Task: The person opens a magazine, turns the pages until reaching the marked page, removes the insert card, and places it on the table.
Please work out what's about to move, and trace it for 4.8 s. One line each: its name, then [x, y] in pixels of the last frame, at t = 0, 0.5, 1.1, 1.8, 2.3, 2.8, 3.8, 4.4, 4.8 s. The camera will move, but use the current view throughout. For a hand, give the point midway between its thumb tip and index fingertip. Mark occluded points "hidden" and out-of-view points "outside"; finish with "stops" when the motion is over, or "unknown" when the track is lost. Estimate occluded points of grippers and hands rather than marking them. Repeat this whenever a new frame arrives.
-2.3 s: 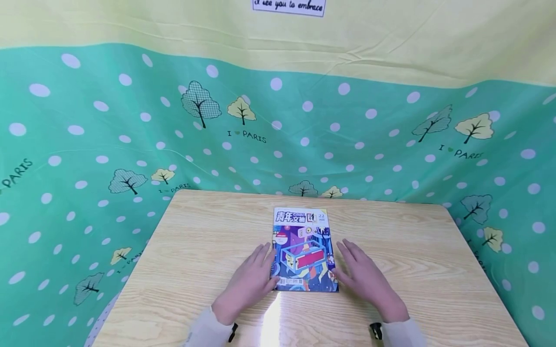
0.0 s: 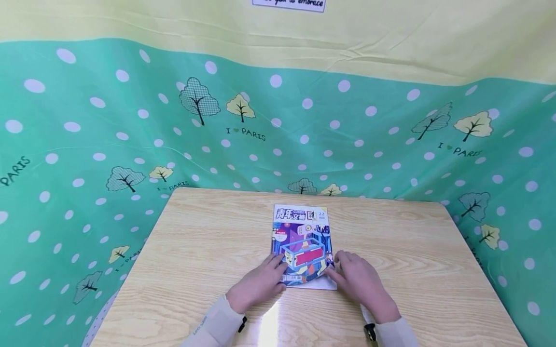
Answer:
colorful magazine: [302, 245] [302, 245] [300, 245] [297, 243] [291, 242] [278, 241] [272, 244] stops
left hand: [284, 277] [284, 277] [278, 257] [265, 251] [251, 251] [222, 257] [201, 269] [200, 272] [193, 269]
right hand: [327, 271] [318, 266] [301, 252] [287, 254] [299, 254] [313, 267] unknown

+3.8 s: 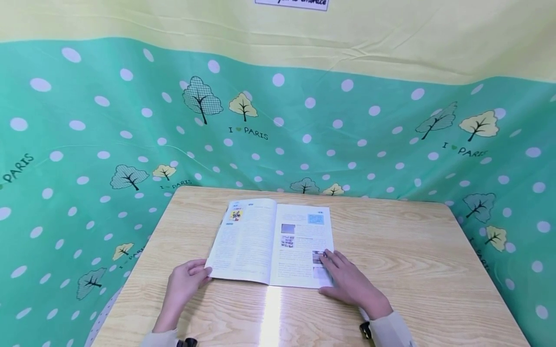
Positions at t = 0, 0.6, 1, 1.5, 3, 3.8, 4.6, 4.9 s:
left hand: [203, 268] [202, 270] [195, 267] [226, 254] [256, 256] [210, 262] [201, 271] [200, 271]

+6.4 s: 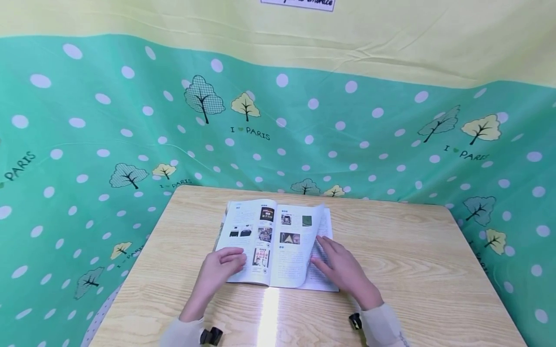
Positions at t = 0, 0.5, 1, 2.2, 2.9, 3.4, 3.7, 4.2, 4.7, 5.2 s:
left hand: [240, 257] [270, 260] [278, 264] [213, 268] [202, 274] [202, 274] [201, 274] [200, 267] [237, 259] [269, 264]
right hand: [312, 249] [300, 250] [295, 250] [314, 273] [315, 277] [320, 273] [327, 259] [319, 257] [306, 255] [295, 255]

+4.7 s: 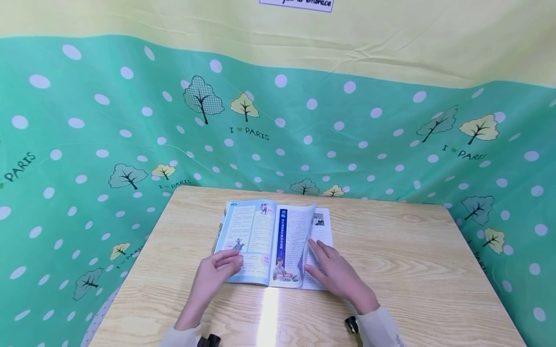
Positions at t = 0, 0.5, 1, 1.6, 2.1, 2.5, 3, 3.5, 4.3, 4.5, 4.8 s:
left hand: [236, 259] [269, 264] [261, 264] [215, 266] [200, 271] [199, 270] [200, 269] [201, 264] [254, 259] [262, 262] [265, 259]
right hand: [305, 254] [294, 255] [296, 259] [309, 272] [312, 276] [312, 276] [318, 262] [326, 251] [300, 255] [296, 257] [292, 257]

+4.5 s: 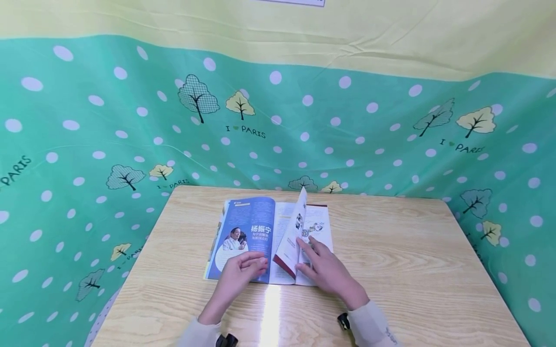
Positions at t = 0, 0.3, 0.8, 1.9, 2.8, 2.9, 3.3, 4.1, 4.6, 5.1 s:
left hand: [260, 260] [264, 257] [265, 259] [220, 261] [202, 269] [201, 270] [199, 272] [199, 272] [201, 263] [245, 259]
right hand: [294, 254] [291, 254] [291, 255] [309, 263] [313, 273] [313, 272] [314, 272] [324, 253] [315, 254] [295, 256]

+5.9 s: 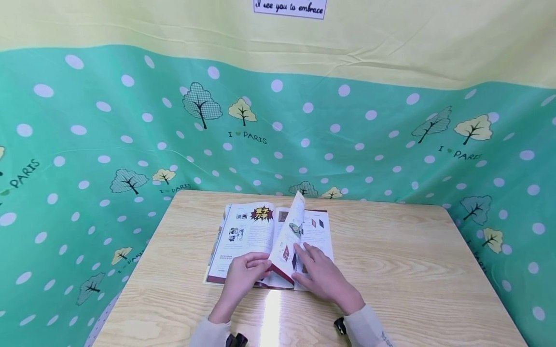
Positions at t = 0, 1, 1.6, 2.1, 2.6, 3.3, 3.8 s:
left hand: [266, 261] [236, 261] [217, 266] [207, 269] [202, 272] [200, 273] [198, 270]
right hand: [290, 262] [303, 259] [307, 269] [308, 274] [308, 275] [314, 272] [322, 259]

